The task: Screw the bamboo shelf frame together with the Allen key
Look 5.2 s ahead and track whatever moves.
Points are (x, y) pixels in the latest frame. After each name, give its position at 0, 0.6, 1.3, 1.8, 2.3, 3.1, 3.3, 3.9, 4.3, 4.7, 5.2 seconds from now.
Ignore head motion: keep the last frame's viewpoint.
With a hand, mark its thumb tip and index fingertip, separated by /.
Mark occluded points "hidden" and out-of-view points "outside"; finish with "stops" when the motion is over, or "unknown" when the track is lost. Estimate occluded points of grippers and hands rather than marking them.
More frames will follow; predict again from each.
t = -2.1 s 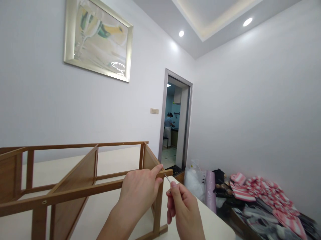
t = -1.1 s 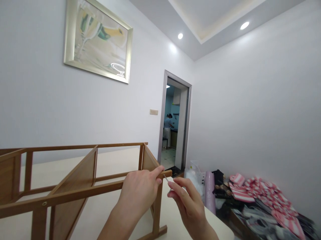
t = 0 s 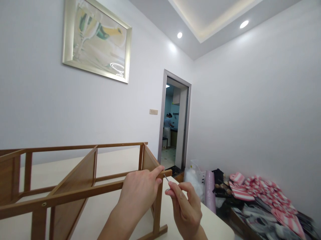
metal Allen key: (168, 180) (167, 179) (168, 179) (173, 177) (169, 174) (176, 173) (175, 171) (168, 174) (169, 176) stops
right hand: (172, 189)/(170, 180) (173, 187)/(167, 182) (178, 193)/(170, 186) (174, 181)/(172, 175) (171, 181)/(166, 177) (174, 187)/(165, 177) (173, 184)/(164, 177) (169, 174)/(167, 178) (172, 177)/(170, 171) (172, 178)/(171, 178) (171, 179)/(171, 179)

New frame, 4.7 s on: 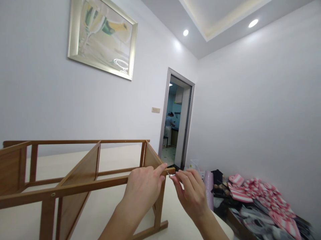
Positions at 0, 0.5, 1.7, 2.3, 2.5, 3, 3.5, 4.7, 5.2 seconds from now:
bamboo shelf frame: (81, 181) (81, 181) (82, 181) (62, 196) (57, 200) (62, 197) (84, 195) (104, 184) (107, 167)
metal Allen key: (171, 175) (170, 176) (169, 175) (173, 185) (149, 208) (146, 205) (158, 194) (149, 201) (157, 159)
left hand: (162, 173)/(166, 164) (161, 174)/(165, 165) (161, 175)/(165, 165) (153, 180)/(159, 166) (91, 224)/(104, 208) outside outside unknown
right hand: (175, 176)/(174, 176) (173, 177)/(174, 177) (174, 177)/(170, 173) (174, 191)/(172, 188) (150, 212)/(151, 210) (146, 209)/(148, 208) (159, 196)/(159, 195) (152, 204)/(148, 213) (158, 161)/(157, 166)

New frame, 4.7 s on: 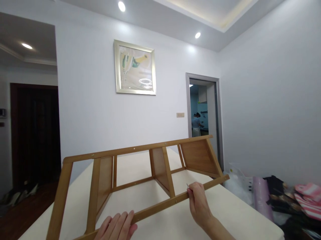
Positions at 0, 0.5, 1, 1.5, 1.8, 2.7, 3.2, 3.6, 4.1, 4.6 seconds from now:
bamboo shelf frame: (160, 170) (160, 161) (162, 161) (163, 162) (164, 165) (161, 167) stops
metal Allen key: (188, 187) (188, 158) (188, 148) (187, 139) (186, 134) (177, 130) (150, 131) (96, 146) (100, 146) (101, 147)
right hand: (190, 189)/(188, 194) (189, 159)/(189, 163) (188, 148)/(188, 153) (188, 139)/(188, 143) (187, 134)/(187, 137) (178, 131)/(178, 134) (150, 128)/(148, 132) (94, 142)/(97, 144) (95, 146)/(101, 146) (95, 146)/(98, 147)

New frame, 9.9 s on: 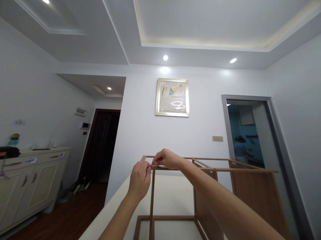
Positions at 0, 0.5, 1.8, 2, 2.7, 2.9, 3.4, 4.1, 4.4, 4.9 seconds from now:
bamboo shelf frame: (205, 197) (205, 197) (207, 201) (208, 200) (208, 202) (208, 202) (208, 202) (209, 208) stops
left hand: (148, 166)/(151, 169) (148, 166)/(152, 169) (162, 167)/(156, 167) (161, 166)/(157, 166) (150, 159)/(152, 162) (150, 160)/(152, 163) (150, 160)/(153, 165) (155, 163)/(154, 166) (156, 161)/(154, 165) (154, 161)/(155, 164)
right hand: (156, 164)/(152, 165) (155, 165)/(153, 165) (158, 165)/(161, 166) (158, 165)/(162, 166) (165, 165)/(166, 170) (165, 166)/(164, 171) stops

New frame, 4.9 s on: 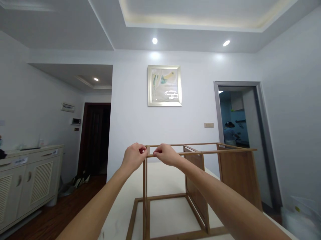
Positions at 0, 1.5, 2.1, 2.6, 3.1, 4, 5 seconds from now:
bamboo shelf frame: (195, 184) (192, 180) (192, 180) (193, 181) (188, 181) (188, 166) (184, 166)
metal Allen key: (145, 151) (143, 152) (144, 153) (144, 150) (177, 136) (186, 149) (185, 149)
left hand: (145, 150)/(146, 152) (138, 152)/(141, 154) (140, 158)/(143, 158) (137, 158)/(141, 157) (129, 156)/(133, 156) (186, 155)/(184, 152) (180, 155)/(185, 150)
right hand: (155, 154)/(155, 159) (142, 152)/(144, 152) (145, 152)/(143, 153) (144, 148)/(140, 148) (179, 140)/(175, 137) (187, 147)/(186, 150) (185, 147)/(184, 150)

